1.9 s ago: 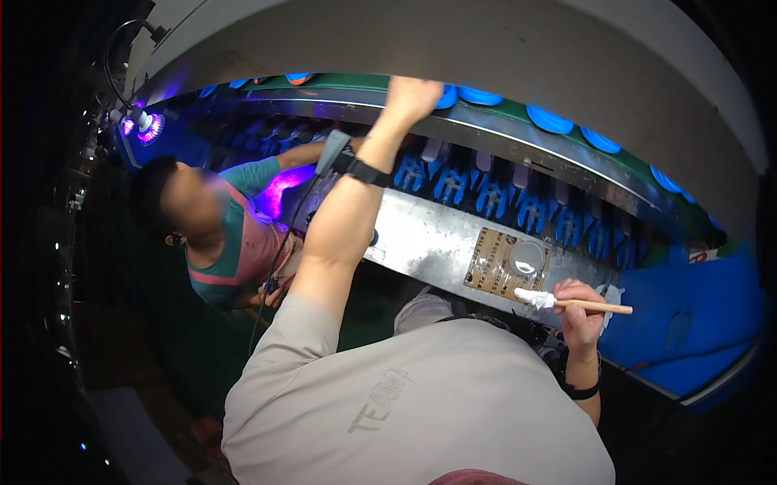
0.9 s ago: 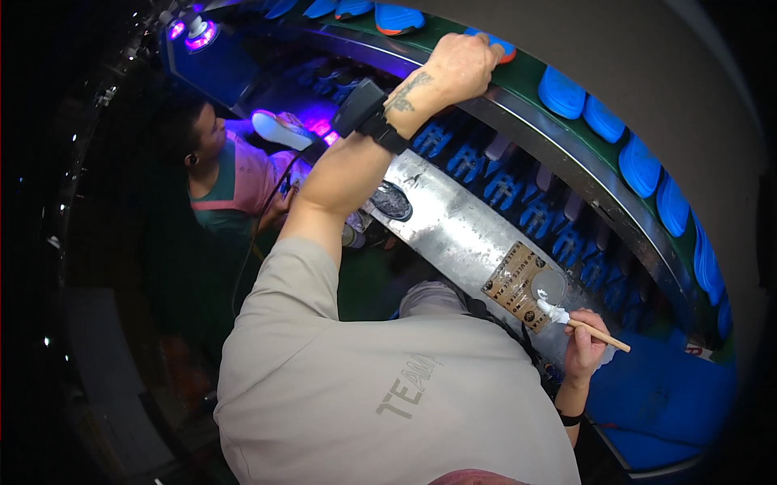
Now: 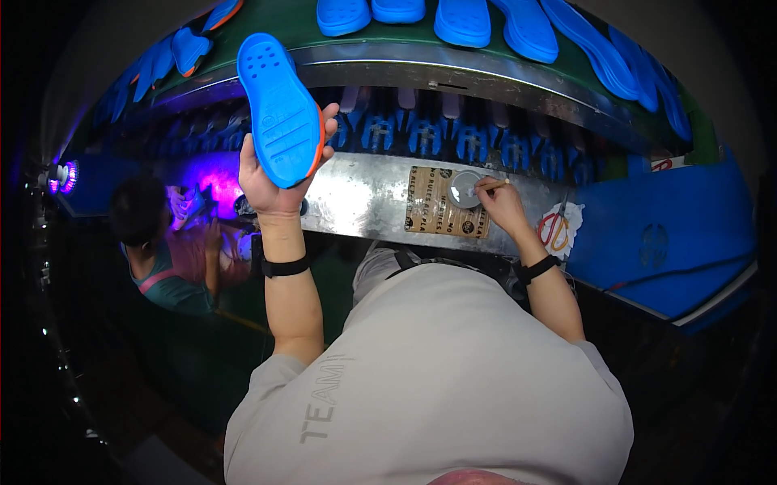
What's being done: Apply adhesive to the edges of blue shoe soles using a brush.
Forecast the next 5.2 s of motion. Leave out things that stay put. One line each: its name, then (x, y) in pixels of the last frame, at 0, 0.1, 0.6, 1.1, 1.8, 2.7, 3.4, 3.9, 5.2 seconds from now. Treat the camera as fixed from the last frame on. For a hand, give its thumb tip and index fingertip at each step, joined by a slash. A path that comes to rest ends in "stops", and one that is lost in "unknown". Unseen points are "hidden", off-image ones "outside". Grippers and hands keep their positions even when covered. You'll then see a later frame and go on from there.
wooden-handled adhesive brush: (488, 188) (483, 191) (503, 193) (497, 186) (488, 211) (486, 230) (489, 225) (525, 209) (504, 193)
blue shoe sole: (280, 112) (291, 126) (367, 179) (386, 185) (388, 187) (366, 172) (358, 172) hidden hidden
blue shoe sole: (191, 51) (191, 51) (191, 51) (191, 51) (191, 51) (191, 51) (191, 51) (191, 51) (279, 257)
left hand: (244, 135)/(306, 98) (266, 159)/(321, 116) (367, 228)/(385, 170) (369, 237)/(402, 187) (364, 232)/(408, 191) (362, 242)/(383, 177) (337, 221)/(373, 174) outside (218, 187)/(234, 193)
right hand: (479, 189)/(479, 188) (477, 194)/(478, 193) (493, 194)/(492, 189) (479, 187)/(469, 173) (469, 217)/(459, 204) (463, 237)/(453, 230) (468, 230)/(458, 220) (513, 209)/(504, 199) (487, 195)/(486, 192)

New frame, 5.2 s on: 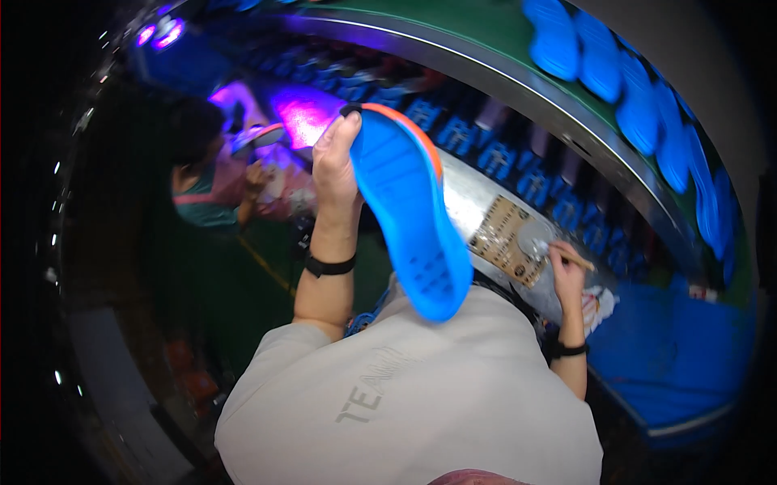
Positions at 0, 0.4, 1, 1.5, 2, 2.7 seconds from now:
wooden-handled adhesive brush: (566, 255) (553, 241) (575, 247) (572, 228) (564, 250) (554, 279)
blue shoe sole: (408, 209) (480, 248) (470, 213) (483, 228) (484, 222) (470, 209)
left hand: (351, 114)/(364, 128) (445, 243)/(486, 248) (448, 219)/(467, 196) (462, 237)/(483, 213) (461, 236)/(483, 207) (448, 220)/(472, 195)
right hand: (552, 250)/(551, 246) (544, 238)/(545, 237) (558, 240)/(556, 232) (556, 222)/(552, 209) (544, 247)/(540, 235) (529, 282)/(527, 272)

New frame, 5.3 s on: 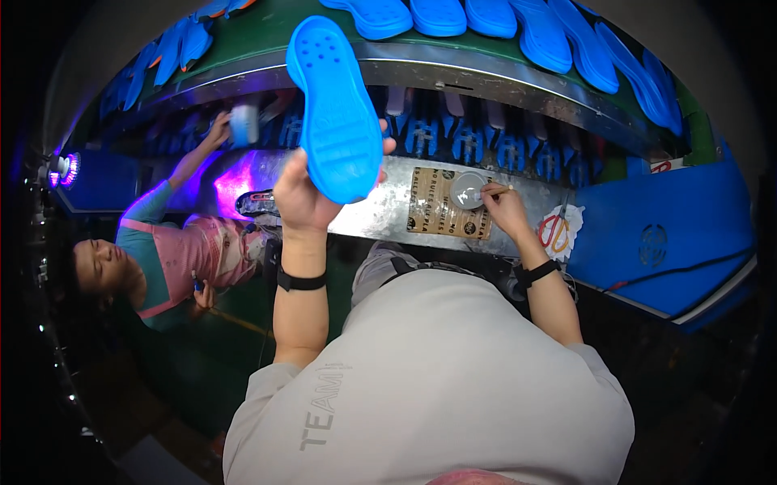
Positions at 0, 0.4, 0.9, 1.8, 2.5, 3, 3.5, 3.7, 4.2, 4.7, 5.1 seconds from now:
wooden-handled adhesive brush: (488, 193) (499, 183) (483, 177) (485, 229) (474, 234) (521, 200) (518, 207) (514, 207) (500, 191) (482, 186) (491, 180)
blue shoe sole: (336, 112) (357, 171) (385, 184) (364, 179) (340, 162) (340, 156) hidden hidden hidden hidden hidden
blue shoe sole: hidden hidden hidden hidden hidden hidden hidden hidden hidden (283, 41) (278, 70)
left hand: (296, 144)/(355, 109) (349, 223)/(361, 166) (385, 251)/(379, 175) (361, 246)/(364, 169) (352, 247)/(345, 161) (297, 195)/(365, 160) outside (252, 4)/outside (253, 18)/(251, 11) (253, 48)/(247, 52) (246, 94)/(282, 81)
right hand: (483, 195)/(484, 195) (482, 186)/(474, 179) (460, 183)/(453, 168) (462, 234)/(452, 226) (447, 240)/(438, 234) (508, 202)/(499, 189) (502, 207)/(495, 195) (500, 210)/(492, 200) (480, 193)/(475, 189) (474, 187)/(473, 186) (476, 181)/(476, 179)

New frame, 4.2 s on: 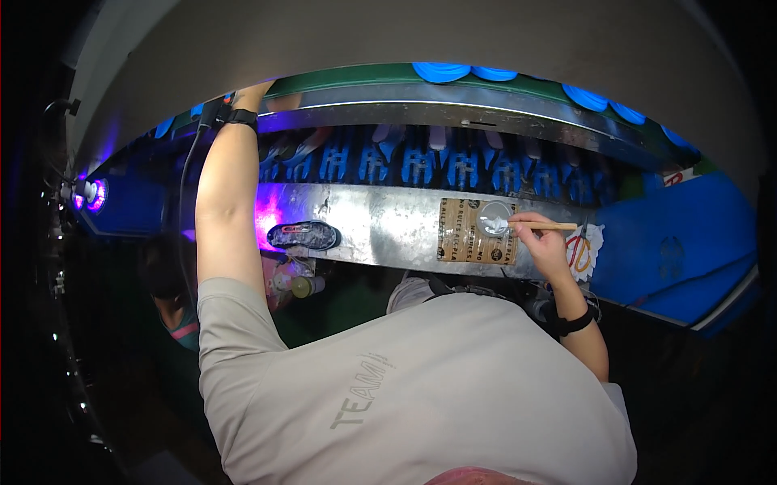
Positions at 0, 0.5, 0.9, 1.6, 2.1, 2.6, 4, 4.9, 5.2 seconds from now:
wooden-handled adhesive brush: (534, 224) (514, 217) (523, 212) (533, 218) (515, 216) (513, 238) (512, 262) (547, 243) (545, 246)
blue shoe sole: hidden (329, 83) (328, 113) (404, 194) (428, 221) (412, 212) (385, 203) hidden hidden
left hand: (291, 55)/(287, 47) (301, 89)/(292, 92) (298, 137)/(331, 124) (402, 241)/(401, 184) (421, 273)/(425, 211) (404, 265)/(414, 202) (388, 284)/(392, 201) (243, 30)/(299, 0) (228, 82)/(259, 69)
right hand: (516, 227)/(512, 223) (507, 218)/(506, 217) (510, 214)/(509, 211) (517, 218)/(510, 205) (497, 218)/(489, 205) (495, 246)/(483, 238) (492, 267)/(482, 259) (539, 248)/(528, 237) (533, 248)/(523, 241)

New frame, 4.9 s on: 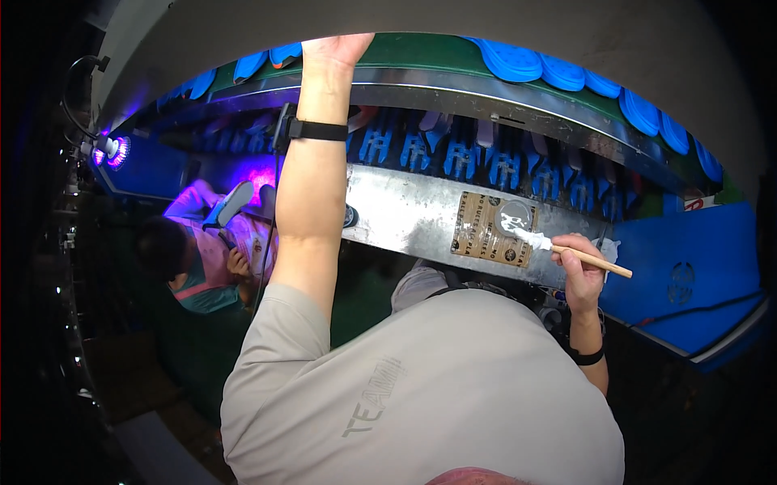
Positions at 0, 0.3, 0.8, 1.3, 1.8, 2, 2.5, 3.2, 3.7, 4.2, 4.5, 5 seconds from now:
wooden-handled adhesive brush: (571, 251) (567, 254) (536, 230) (523, 221) (527, 225) (532, 222) (520, 209) (509, 247) (515, 255) (551, 253) (540, 256) (526, 220)
blue shoe sole: (285, 53) (285, 53) (270, 95) (397, 277) (423, 244) (416, 237) (421, 246) (411, 233) (399, 211) (372, 40) stops
blue shoe sole: hidden hidden hidden (311, 20) (311, 20) (311, 20) (311, 20) (311, 20) (311, 20) (308, 42) (307, 56) (304, 79)
left hand: (299, 4)/outside (273, 55)/(305, 46) (245, 135)/(246, 133) (337, 200)/(355, 188) (406, 250)/(421, 210) (405, 242)/(416, 202) (409, 252)/(428, 209) (403, 249)/(417, 195) (389, 223)/(404, 178) (337, 18)/(333, 14) (329, 31)/(322, 24) (280, 93)/(277, 97)
right hand: (563, 254)/(554, 243) (556, 255)/(548, 246) (529, 232)/(529, 226) (519, 223)/(517, 222) (523, 224)/(523, 218) (517, 223)/(513, 213) (501, 208)/(494, 195) (488, 252)/(481, 243) (496, 266)/(486, 255) (539, 260)/(532, 243) (526, 258)/(519, 247) (513, 221)/(514, 219)

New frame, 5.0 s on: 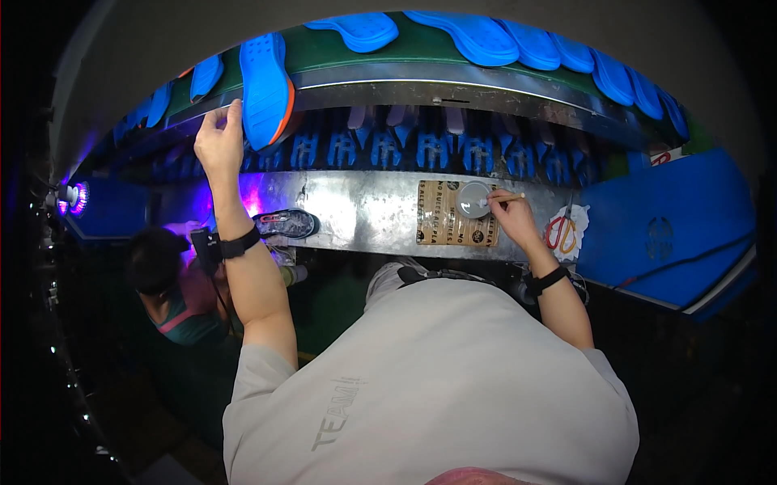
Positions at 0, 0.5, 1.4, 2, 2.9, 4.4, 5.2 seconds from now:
wooden-handled adhesive brush: (503, 198) (507, 196) (472, 187) (473, 232) (470, 258) (504, 217) (484, 200)
blue shoe sole: (265, 90) (266, 120) (372, 213) (355, 202) (340, 198) hidden hidden
blue shoe sole: (206, 75) (206, 75) (206, 75) (206, 75) (206, 75) (206, 75) (195, 92)
left hand: (240, 108)/(237, 113) (227, 152)/(282, 118) (384, 282)/(375, 194) (365, 269)/(360, 181) (363, 284)/(345, 183) (187, 45)/(241, 18) (165, 139)/(175, 138)
right hand: (491, 201)/(490, 199) (492, 197)/(492, 193) (452, 192)/(441, 178) (452, 241)/(443, 235) (447, 265)/(437, 259) (490, 220)/(482, 209) (471, 203)/(470, 200)

